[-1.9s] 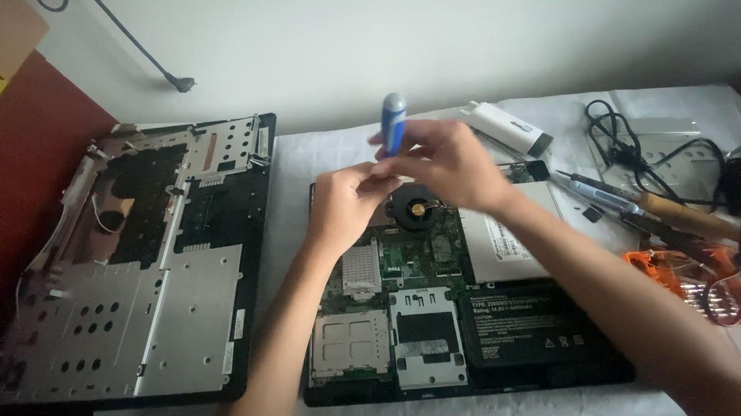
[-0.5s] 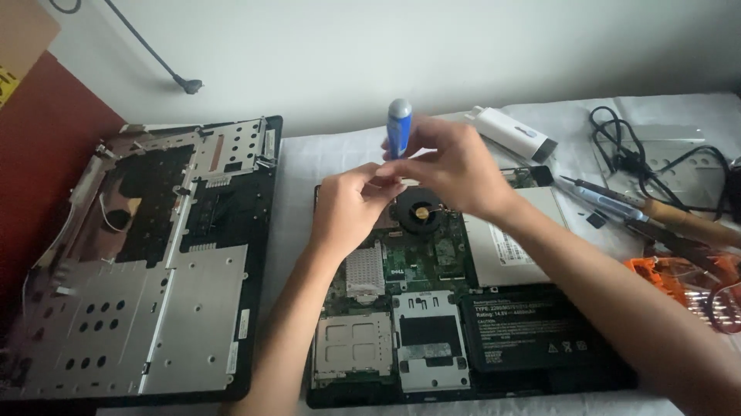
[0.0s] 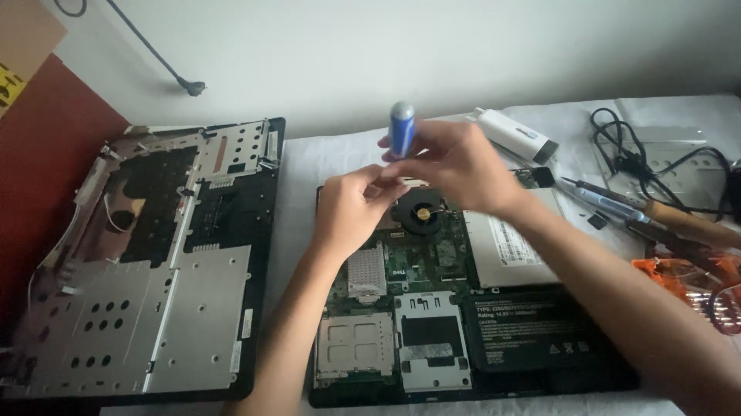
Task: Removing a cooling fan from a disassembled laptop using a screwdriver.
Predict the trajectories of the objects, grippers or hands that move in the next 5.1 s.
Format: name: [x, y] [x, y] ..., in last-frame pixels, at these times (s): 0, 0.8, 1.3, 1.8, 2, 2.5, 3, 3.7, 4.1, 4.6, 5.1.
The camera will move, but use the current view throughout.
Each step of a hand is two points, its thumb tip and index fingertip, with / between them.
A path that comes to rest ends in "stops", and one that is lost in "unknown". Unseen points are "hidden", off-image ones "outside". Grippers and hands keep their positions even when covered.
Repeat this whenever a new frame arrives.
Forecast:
blue and grey screwdriver: [399, 146] [390, 158] [389, 163] [397, 168] [390, 182] [392, 163] stops
left hand: [401, 182]/[399, 180] [405, 183]/[406, 184] [407, 202]/[394, 212] [406, 208]/[403, 210] [404, 215]/[397, 218] [413, 204]/[402, 208] [409, 206]/[392, 212] [410, 207]/[390, 204] [412, 207]/[389, 204] [412, 205]/[403, 209] [421, 205]/[408, 201]
right hand: [382, 173]/[383, 153] [380, 181]/[384, 153] [378, 195]/[384, 157] [383, 199]/[384, 178] [390, 208]/[378, 196] [385, 193]/[381, 169] [381, 208]/[384, 171] [379, 195]/[380, 155] [382, 193]/[381, 159] [390, 190]/[376, 154] [390, 191]/[378, 155]

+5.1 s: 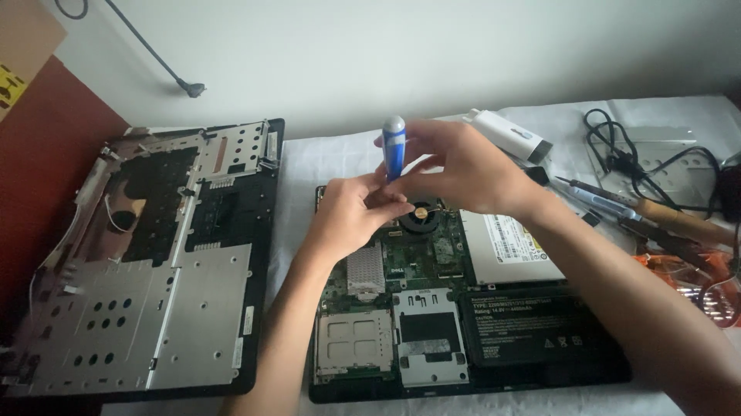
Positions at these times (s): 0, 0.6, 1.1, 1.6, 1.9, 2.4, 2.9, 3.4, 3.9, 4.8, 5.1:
left hand: [418, 203]/[405, 200] [415, 202]/[391, 204] [414, 205]/[391, 204] [407, 207]/[395, 211] [412, 204]/[400, 206] [413, 197]/[392, 204] [404, 212]/[402, 199] [407, 201]/[395, 201] [415, 204]/[402, 199] [405, 210]/[394, 209] [410, 207]/[406, 205]
right hand: [388, 189]/[376, 154] [386, 195]/[376, 157] [379, 198]/[380, 163] [384, 202]/[388, 171] [386, 215]/[393, 192] [390, 198]/[399, 196] [395, 195]/[394, 196] [387, 203]/[391, 177] [388, 196]/[389, 179] [380, 200]/[388, 174] [389, 192]/[368, 173]

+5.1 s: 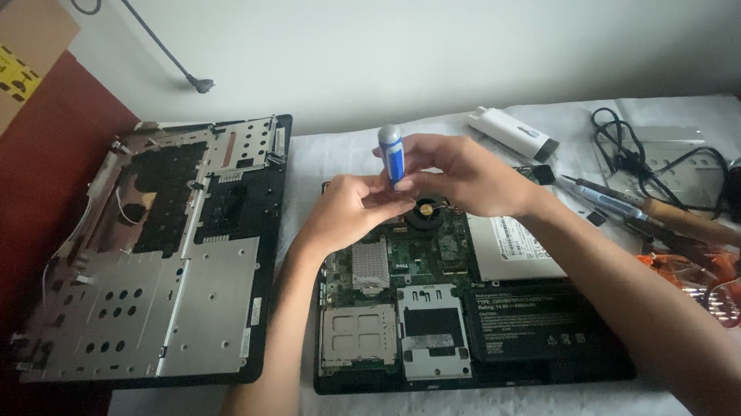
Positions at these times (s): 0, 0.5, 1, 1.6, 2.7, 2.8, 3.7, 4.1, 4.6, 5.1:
blue and grey screwdriver: [396, 171] [395, 162] [396, 159] [396, 161] [398, 166] [400, 164] [403, 152] [402, 146] [394, 150] [397, 152]
left hand: [416, 204]/[412, 202] [416, 200]/[412, 198] [418, 196]/[407, 203] [407, 210]/[409, 193] [409, 202]/[409, 201] [407, 200]/[408, 198] [400, 175]/[413, 171] [403, 177]/[408, 176] [402, 174]/[404, 179] [403, 179]/[398, 178]
right hand: [396, 188]/[375, 170] [392, 185]/[381, 167] [395, 184]/[385, 165] [402, 177]/[381, 159] [404, 178]/[385, 165] [402, 187]/[388, 167] [390, 177]/[391, 152] [393, 172]/[400, 154] [389, 177]/[391, 142] [388, 170]/[390, 147]

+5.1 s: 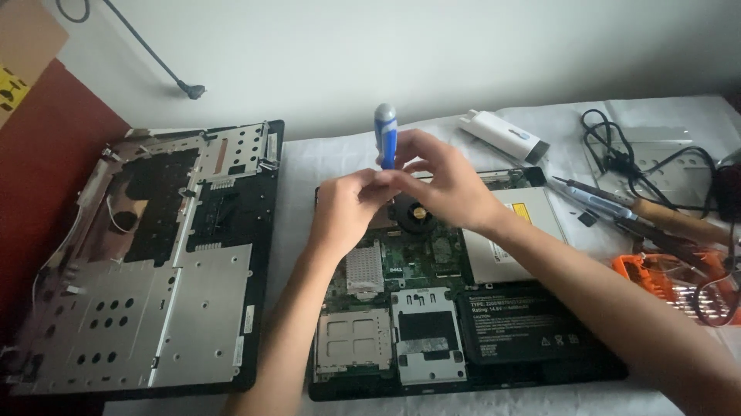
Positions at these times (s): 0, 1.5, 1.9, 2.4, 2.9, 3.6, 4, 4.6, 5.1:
blue and grey screwdriver: [388, 156] [329, 140] [330, 144] [331, 145] [335, 142] [333, 148] [335, 148] [329, 155] [333, 148]
left hand: [395, 183]/[390, 182] [341, 176]/[346, 172] [340, 177]/[347, 178] [346, 181]/[349, 176] [353, 166]/[334, 132] [355, 155]/[328, 151] [351, 153]/[338, 145] [354, 159]/[317, 158] [350, 157]/[317, 126]
right hand: [379, 175]/[381, 152] [388, 177]/[368, 150] [376, 183]/[362, 157] [312, 161]/[335, 143] [321, 152]/[321, 143] [329, 186]/[330, 172] [338, 181]/[335, 175] [334, 182]/[332, 187] [335, 180]/[331, 190]

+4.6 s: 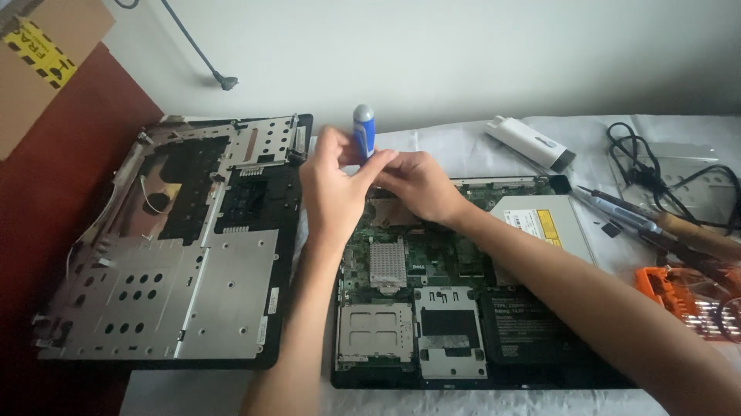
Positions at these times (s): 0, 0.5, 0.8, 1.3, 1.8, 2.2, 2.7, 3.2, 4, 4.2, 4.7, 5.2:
left hand: [392, 154]/[355, 150] [387, 152]/[358, 119] [386, 150]/[369, 128] [387, 151]/[357, 131] [383, 151]/[347, 129] [386, 157]/[361, 132] [381, 156]/[353, 140] [380, 152]/[355, 129] [378, 145]/[372, 125] [384, 150]/[352, 134] [386, 153]/[357, 134] [383, 158]/[352, 144]

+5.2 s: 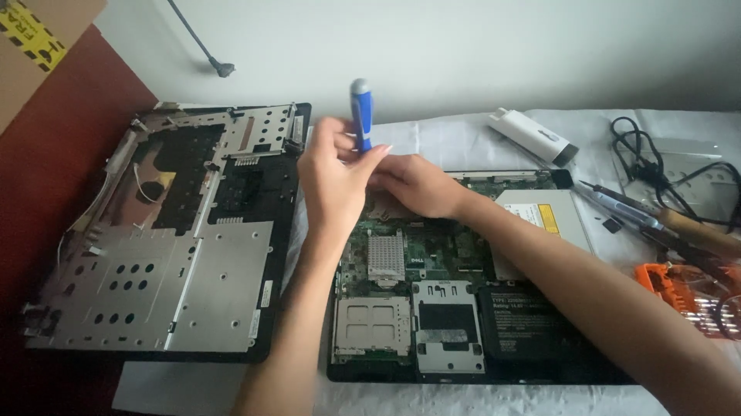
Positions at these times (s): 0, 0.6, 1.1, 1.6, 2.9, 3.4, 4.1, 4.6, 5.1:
blue and grey screwdriver: [362, 136] [369, 137] [369, 138] [371, 135] [364, 148] [368, 148] [375, 148] [371, 152] [367, 148]
left hand: [384, 149]/[352, 134] [393, 144]/[370, 129] [390, 146]/[372, 124] [382, 146]/[368, 128] [379, 142]/[382, 133] [388, 145]/[381, 124] [408, 149]/[379, 132] [403, 149]/[387, 125] [395, 144]/[394, 135]
right hand: [374, 178]/[364, 181] [376, 180]/[367, 186] [376, 179]/[362, 180] [374, 178]/[363, 183] [370, 204]/[366, 204] [369, 209]/[365, 210] [367, 187]/[362, 174] [361, 185]/[352, 167] [366, 177]/[350, 172]

